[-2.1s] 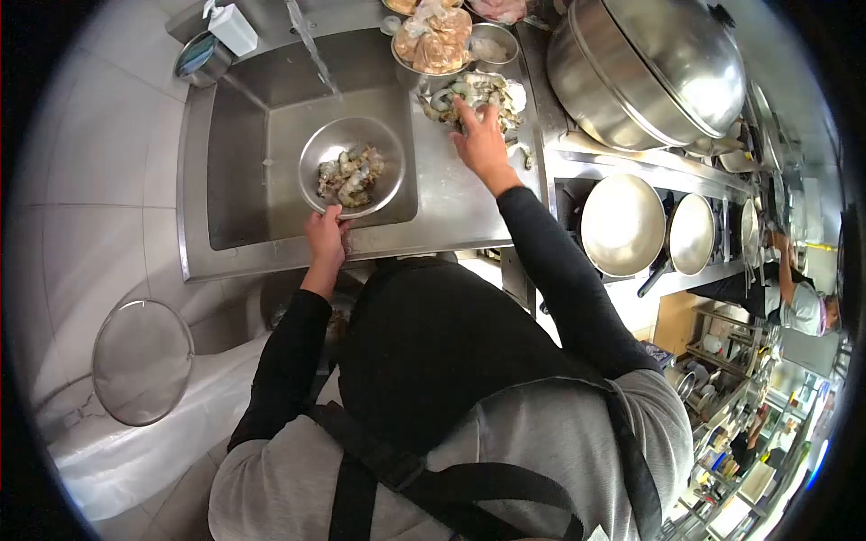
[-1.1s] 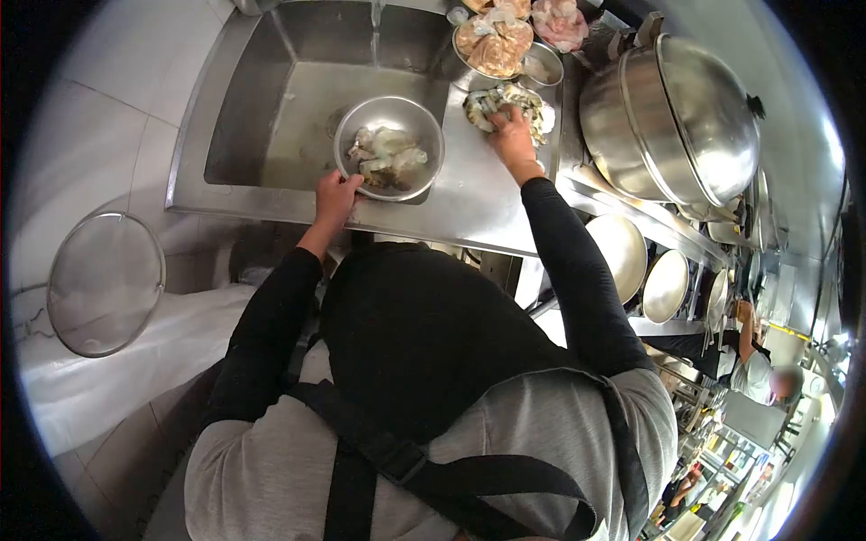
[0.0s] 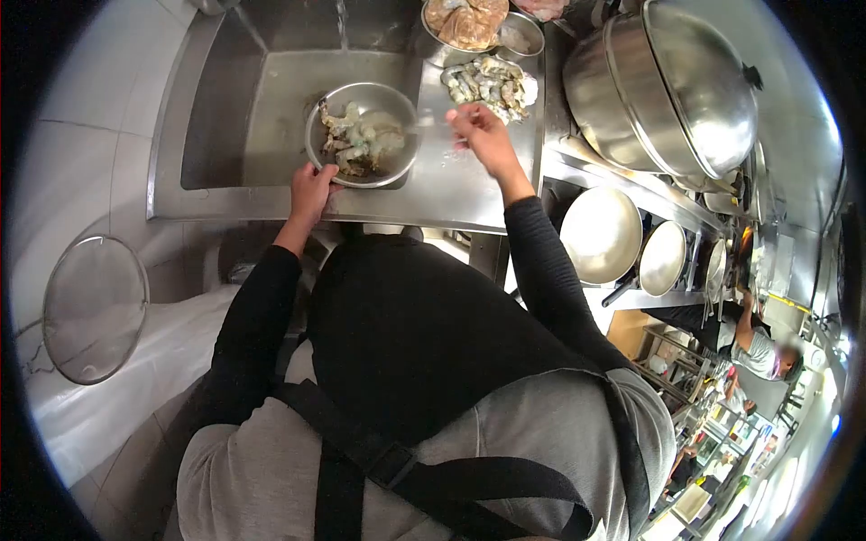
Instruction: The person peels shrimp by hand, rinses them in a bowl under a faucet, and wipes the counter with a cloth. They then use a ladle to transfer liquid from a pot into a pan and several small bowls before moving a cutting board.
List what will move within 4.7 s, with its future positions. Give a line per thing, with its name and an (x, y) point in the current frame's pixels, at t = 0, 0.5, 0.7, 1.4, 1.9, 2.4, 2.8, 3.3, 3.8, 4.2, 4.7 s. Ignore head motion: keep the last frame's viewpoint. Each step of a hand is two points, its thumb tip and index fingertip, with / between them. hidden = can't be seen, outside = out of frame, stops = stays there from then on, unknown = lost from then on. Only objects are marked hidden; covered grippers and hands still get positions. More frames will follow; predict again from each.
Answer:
pile of raw shrimp: (484, 85) (485, 86) (487, 85) (486, 88) (489, 86) (493, 83) (486, 81) (474, 88) (467, 92) (453, 87) (458, 92)
right hand: (463, 117)/(471, 111) (471, 129)/(477, 112) (443, 107)/(455, 90) (510, 100)/(515, 93) (479, 125)/(483, 122) (485, 114)/(504, 101) (481, 103)/(494, 96) (486, 79)/(493, 69) (464, 67)/(462, 67) (459, 100)/(463, 83) (469, 78)/(471, 72)

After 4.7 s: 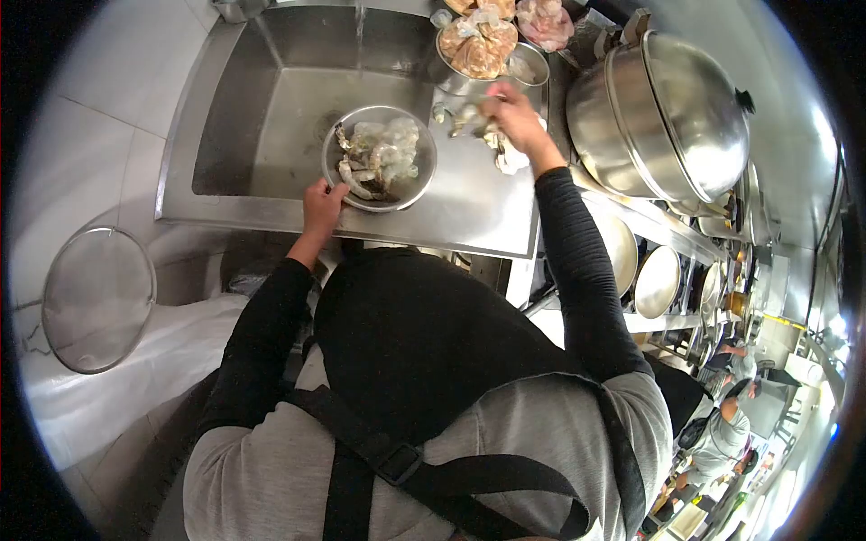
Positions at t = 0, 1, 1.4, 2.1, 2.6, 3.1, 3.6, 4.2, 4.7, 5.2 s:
steel mixing bowl: (379, 158) (378, 159) (378, 158) (376, 158) (374, 156) (324, 156) (453, 138) (517, 127) stops
pile of raw shrimp: (468, 119) (377, 155) (380, 151) (371, 159) (372, 154) (323, 153) (448, 137) (515, 127) stops
white cloth: (513, 151) (513, 151) (513, 151) (513, 151) (478, 101) (528, 121) (563, 150) (565, 188) (495, 124) (487, 195)
left hand: (346, 185)/(344, 190) (343, 186)/(343, 191) (343, 187)/(341, 192) (345, 186)/(339, 194) (339, 188)/(339, 192) (289, 194)/(284, 200) (405, 153)/(399, 153) (470, 134)/(465, 138) (397, 111)/(408, 114) (476, 221)/(480, 200)
right hand: (480, 106)/(482, 100) (494, 137)/(488, 123) (426, 127)/(425, 108) (386, 158)/(375, 145) (441, 128)/(458, 113) (510, 134)/(521, 109) (519, 142)/(522, 128) (491, 207)/(523, 185) (417, 144)/(419, 125) (490, 212)/(496, 201)

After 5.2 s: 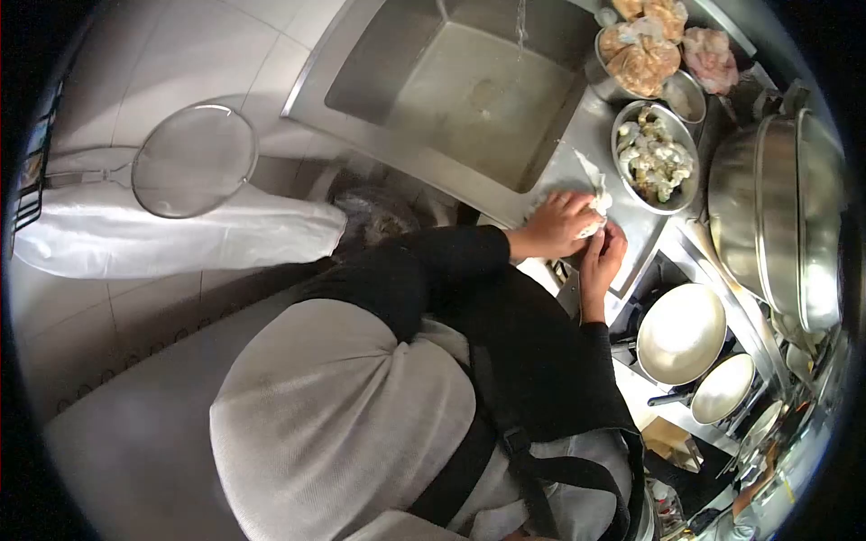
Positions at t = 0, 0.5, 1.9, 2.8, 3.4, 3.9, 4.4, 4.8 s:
white cloth: (593, 207) (313, 94) outside outside outside outside (515, 16) (608, 185)
left hand: (583, 234)/(594, 215) (326, 103)/(310, 101) outside outside outside (545, 12)/(557, 22) (522, 35)/(522, 37) (593, 101)/(590, 104)

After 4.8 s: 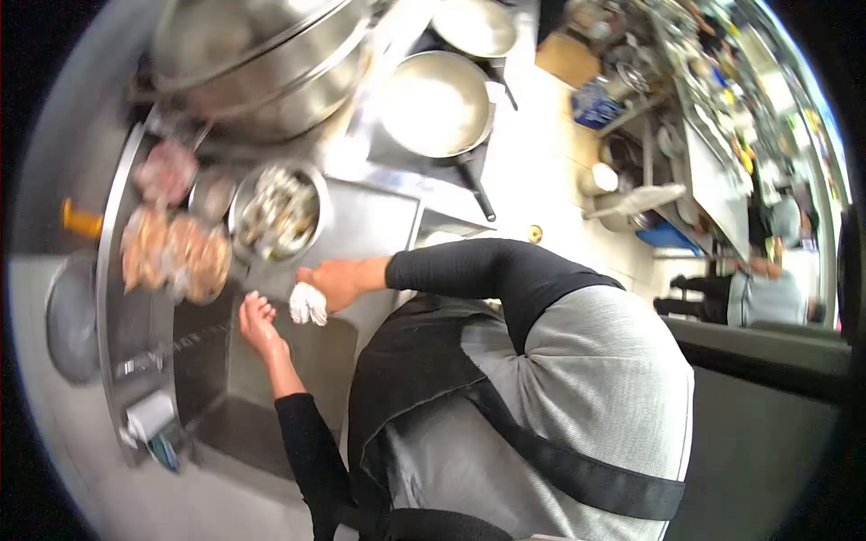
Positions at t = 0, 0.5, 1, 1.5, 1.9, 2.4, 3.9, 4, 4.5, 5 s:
steel mixing bowl: (279, 211) (279, 211) (272, 246) (281, 307) (236, 355) (198, 371) (198, 367) (193, 371) (204, 380) (201, 386)
pile of raw shrimp: (279, 212) (279, 212) (272, 244) (282, 306) (238, 360) (203, 374) (197, 377) (199, 374) (204, 379) (205, 386)
white cloth: (309, 303) (394, 258) (452, 205) (452, 205) hidden hidden hidden hidden hidden hidden
left hand: (250, 298)/(253, 294) (246, 277)/(245, 280) (272, 293)/(276, 292) (284, 334)/(286, 333) (262, 389)/(256, 387) (222, 392)/(220, 390) (223, 384)/(221, 383) (220, 386)/(221, 387) (230, 395)/(229, 395) (228, 398)/(228, 397)
right hand: (323, 309)/(302, 282) (368, 285)/(347, 258) (360, 224)/(358, 196) (328, 281)/(320, 258) (220, 322)/(216, 317) (172, 381)/(174, 380) (163, 402)/(172, 404) (181, 381)/(179, 381) (157, 390)/(160, 392) (163, 404)/(170, 400)

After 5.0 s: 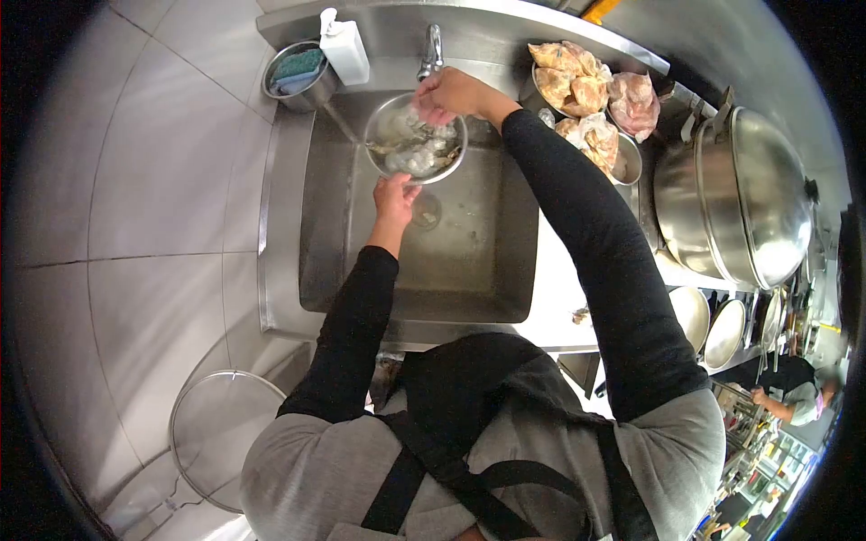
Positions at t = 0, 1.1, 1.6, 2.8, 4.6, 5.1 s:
steel mixing bowl: (415, 138) (451, 150) (403, 124) (455, 153) (612, 260) (612, 260)
pile of raw shrimp: (417, 143) (453, 143) (402, 111) (423, 122) (593, 263) (593, 263)
left hand: (406, 174)/(400, 171) (475, 193)/(433, 130) (463, 142)/(398, 106) (502, 189)/(462, 140) (396, 212)/(389, 217) (435, 164)/(433, 163)
right hand: (417, 96)/(416, 104) (484, 181)/(483, 158) (457, 148)/(455, 89) (507, 201)/(524, 156) (816, 185)/(818, 190) (818, 186)/(822, 186)

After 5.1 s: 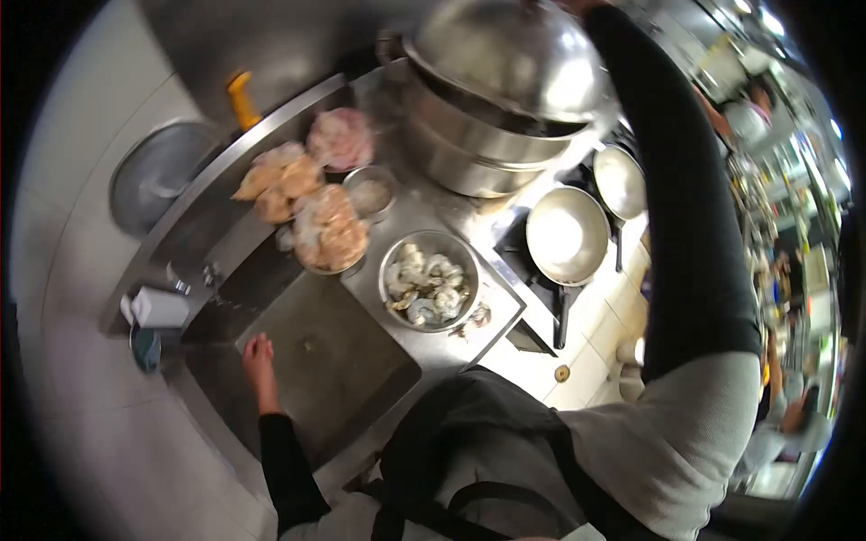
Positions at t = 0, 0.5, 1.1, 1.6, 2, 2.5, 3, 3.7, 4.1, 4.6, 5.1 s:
left hand: (262, 335)/(263, 333) (149, 320)/(155, 309) (126, 341)/(127, 319) (210, 333)/(214, 312) (254, 306)/(258, 296) (249, 364)/(246, 360) (247, 320)/(252, 314) (201, 335)/(213, 334) (222, 340)/(222, 333) (221, 262)/(225, 265) (248, 341)/(252, 348)
right hand: outside (179, 177)/(179, 168) (137, 319)/(123, 312) (197, 328)/(199, 328) (241, 310)/(243, 315) (220, 322)/(218, 316) (201, 323)/(200, 322) (222, 314)/(223, 318) (198, 295)/(203, 287) (255, 305)/(252, 309) (226, 323)/(229, 317)

